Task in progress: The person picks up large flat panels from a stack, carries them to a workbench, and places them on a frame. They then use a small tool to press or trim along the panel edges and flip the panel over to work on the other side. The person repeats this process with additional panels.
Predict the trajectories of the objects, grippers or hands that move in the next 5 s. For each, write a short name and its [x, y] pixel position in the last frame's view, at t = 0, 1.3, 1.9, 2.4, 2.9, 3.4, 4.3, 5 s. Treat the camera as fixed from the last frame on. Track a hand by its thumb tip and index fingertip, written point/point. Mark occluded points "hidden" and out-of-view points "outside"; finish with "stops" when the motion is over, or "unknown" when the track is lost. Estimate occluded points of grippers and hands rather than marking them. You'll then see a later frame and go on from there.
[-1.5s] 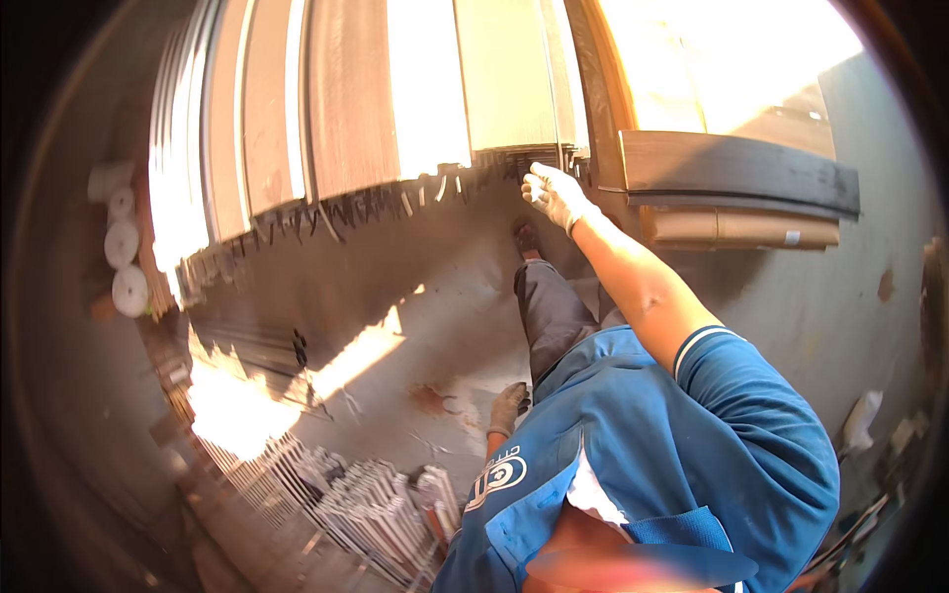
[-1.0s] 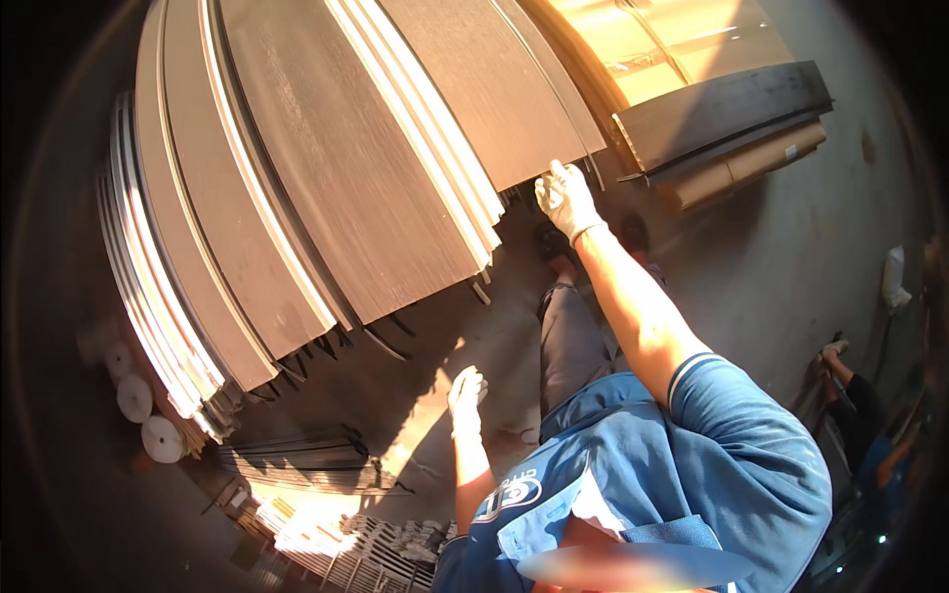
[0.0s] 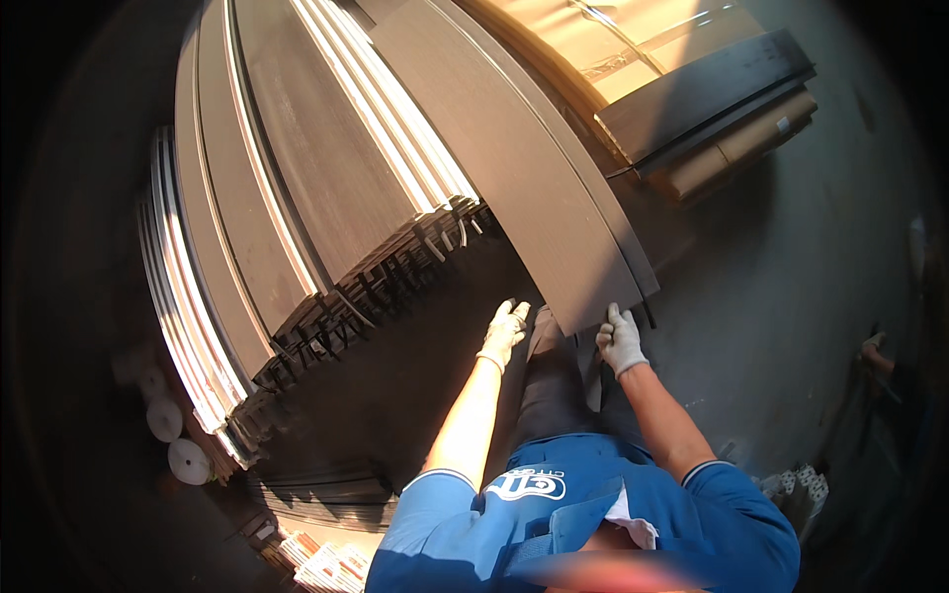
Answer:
short gray-brown panel with black edge strip: [515, 166] [612, 199] [864, 361] [909, 332] hidden hidden hidden hidden
left hand: [523, 303]/[516, 300] [581, 265]/[586, 261] [823, 380]/[818, 390] [891, 334]/[884, 346] unknown
right hand: [613, 302]/[618, 310] [711, 286]/[711, 315] [832, 483]/[813, 497] [869, 432]/[853, 442] [922, 355]/[907, 370] unknown

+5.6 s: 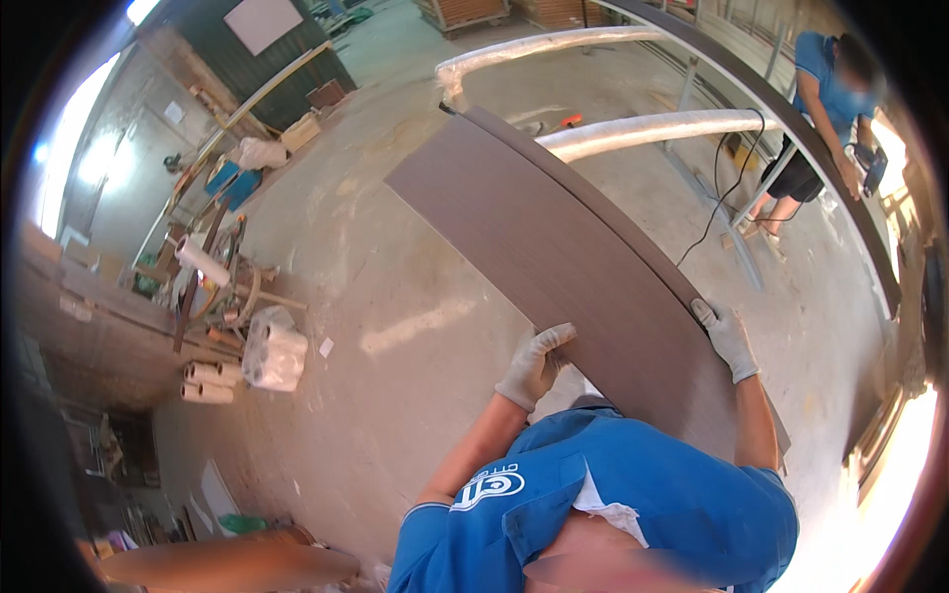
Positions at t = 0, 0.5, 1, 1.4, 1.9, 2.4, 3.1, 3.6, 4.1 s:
short gray-brown panel with black edge strip: [593, 279] [545, 157] [546, 99] [535, 101] [538, 112] [549, 123] [533, 98] [542, 122] [547, 116]
left hand: [565, 332]/[575, 323] [506, 179]/[522, 178] [500, 92]/[508, 92] [495, 93]/[501, 95] [485, 84]/[497, 87] [503, 76]/[504, 63] [567, 120]/[587, 106] [487, 42]/[482, 39] [504, 54]/[507, 45]
right hand: [697, 306]/[699, 309] [642, 178]/[658, 193] [607, 98]/[622, 110] [585, 93]/[596, 102] [549, 110]/[579, 100] [543, 442]/[533, 451] [583, 407]/[582, 415] [545, 132]/[582, 125] [623, 141]/[659, 163]

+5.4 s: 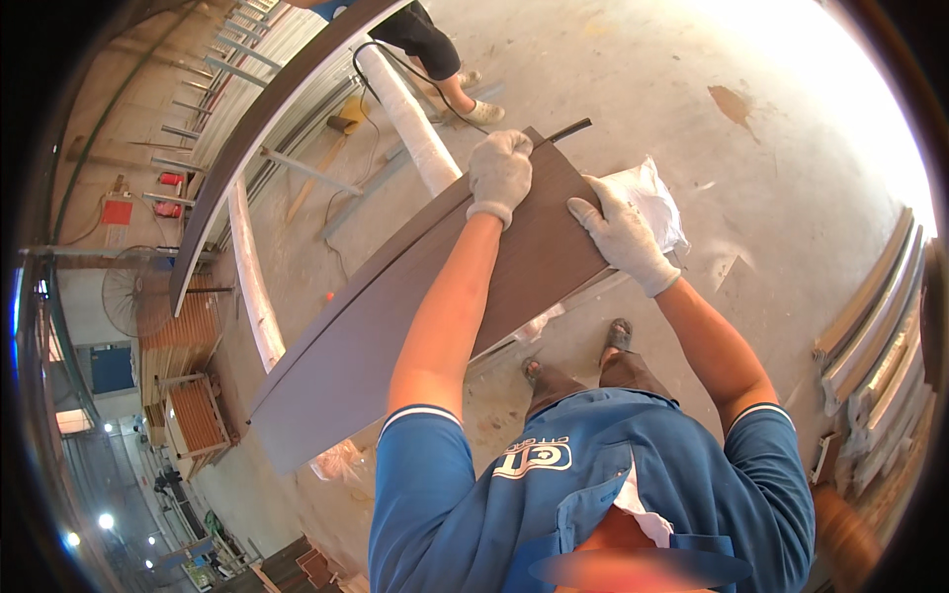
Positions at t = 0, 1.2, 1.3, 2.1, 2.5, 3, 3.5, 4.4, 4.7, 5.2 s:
short gray-brown panel with black edge strip: [423, 304] [336, 381] [331, 382] [304, 413] [366, 370] [426, 316] [451, 305] [437, 285] [430, 286] [379, 307]
left hand: [521, 147]/[522, 146] [331, 403]/[311, 401] [331, 403]/[311, 401] [336, 403]/[314, 395] [333, 409]/[313, 405] [324, 405]/[310, 400] [472, 216]/[455, 202] [426, 229]/[427, 227] [494, 180]/[493, 178] [577, 149]/[569, 132]
right hand: [574, 202]/[585, 177] [394, 250]/[397, 244] [381, 262]/[385, 256] [259, 401]/[264, 394] [324, 337]/[326, 336] [619, 115]/[620, 115] [717, 273]/[721, 272] [599, 214]/[603, 213] [599, 212]/[603, 211] [604, 207]/[598, 209]

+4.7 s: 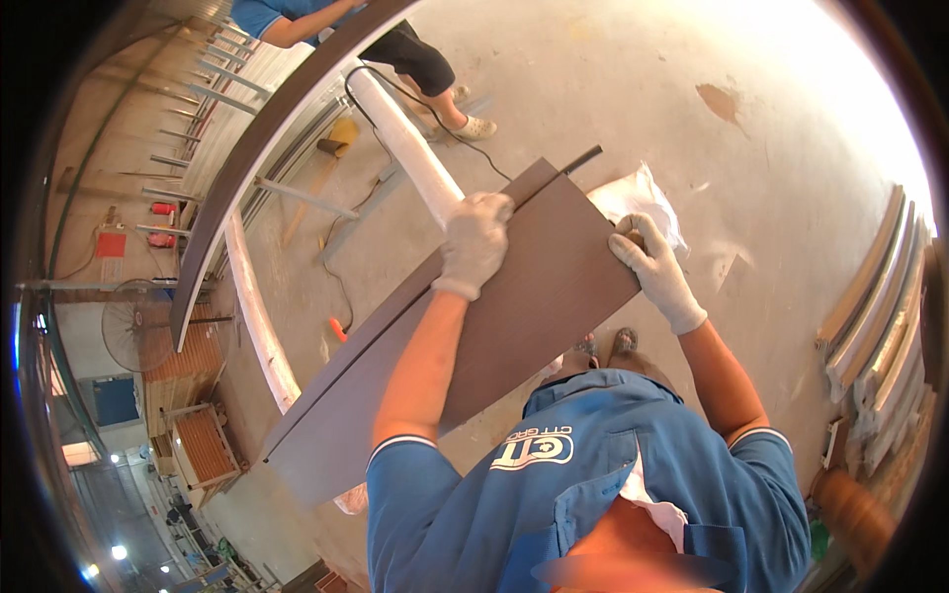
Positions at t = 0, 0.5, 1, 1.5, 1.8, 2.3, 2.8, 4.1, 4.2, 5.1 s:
short gray-brown panel with black edge strip: [460, 334] [405, 369] [412, 353] [453, 311] [482, 327] [422, 334] [422, 334] [422, 334] [422, 334] hidden
left hand: [506, 211]/[504, 208] [588, 176]/[578, 157] [583, 178]/[571, 160] [574, 182]/[565, 164] [549, 168]/[533, 174] [622, 173]/[600, 172] [647, 127]/[644, 136] [641, 38]/[645, 46] [631, 33]/[635, 41] outside
right hand: [615, 240]/[617, 238] [619, 235]/[612, 236] [659, 216]/[674, 143] [660, 225]/[655, 201] [750, 246]/[748, 239] [810, 215]/[809, 215] [801, 157]/[801, 167] outside outside outside

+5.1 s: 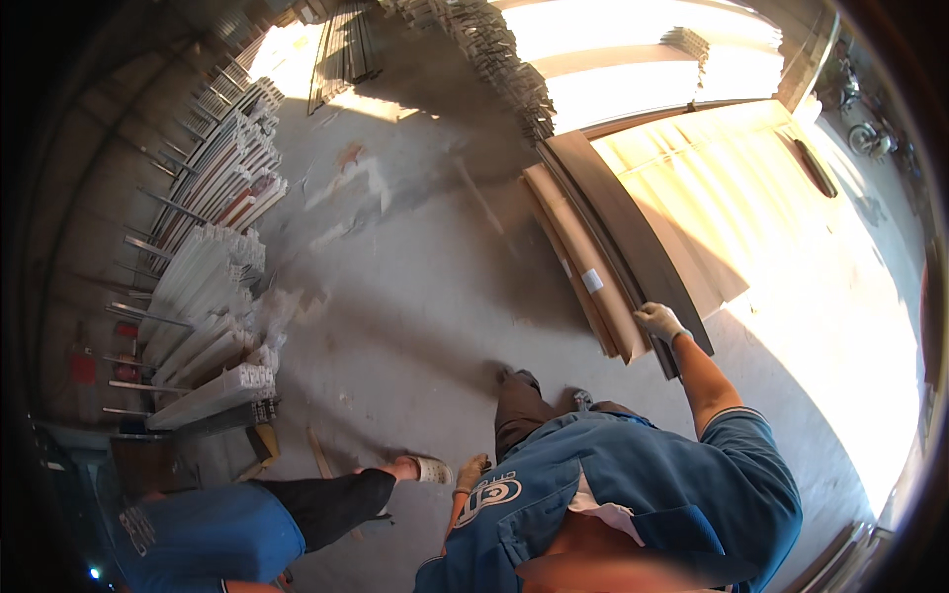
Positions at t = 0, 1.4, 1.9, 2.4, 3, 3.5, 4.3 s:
long gray-brown panel with black edge strip: hidden [567, 1] [567, 1] outside [555, 1] [540, 9] [526, 6]
left hand: [475, 455]/[480, 457] [401, 139]/[401, 146] [465, 28]/[469, 29] [500, 19]/[506, 28] [504, 19]/[498, 24] [501, 18]/[496, 23] [472, 21]/[473, 31]
right hand: [635, 318]/[639, 318] [490, 78]/[496, 82] [490, 31]/[493, 35] [523, 27]/[531, 32] [509, 24]/[507, 26] [507, 22]/[500, 24] [470, 37]/[481, 49]

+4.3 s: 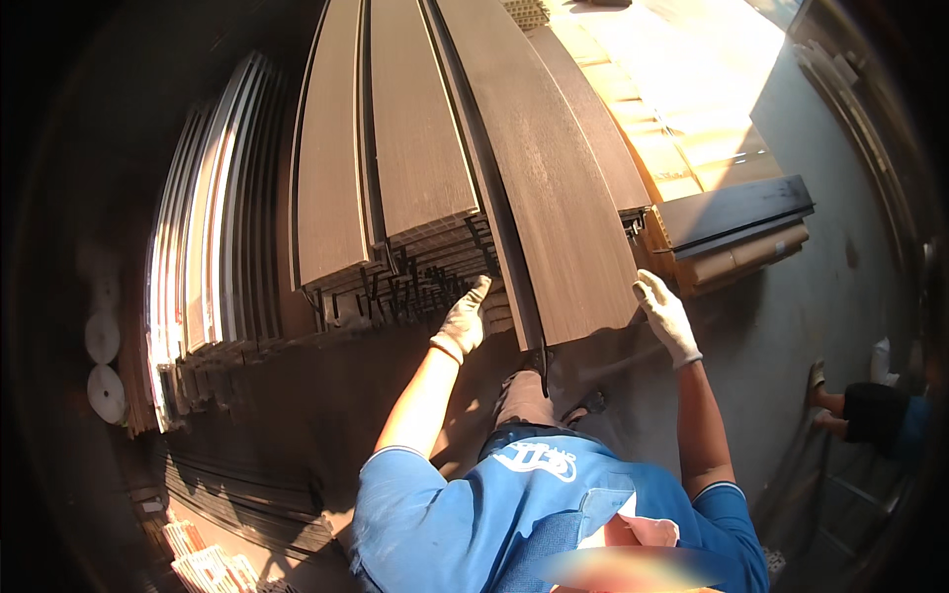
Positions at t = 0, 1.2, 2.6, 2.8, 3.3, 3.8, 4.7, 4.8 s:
long gray-brown panel with black edge strip: [531, 148] [576, 341] [558, 246] [559, 245] [607, 297] [754, 377] [874, 295] [883, 277]
left hand: [486, 282]/[501, 289] [509, 306]/[519, 304] [512, 261]/[512, 271] [509, 260]/[511, 274] [552, 298]/[561, 303] [742, 304]/[736, 296] [852, 233]/[854, 247] [858, 237]/[860, 249]
right hand: [641, 286]/[640, 278] [670, 519]/[664, 509] [638, 334]/[636, 346] [629, 328]/[629, 341] [663, 463]/[669, 472] [748, 502]/[747, 508] [878, 382]/[867, 407] [883, 375]/[873, 400]

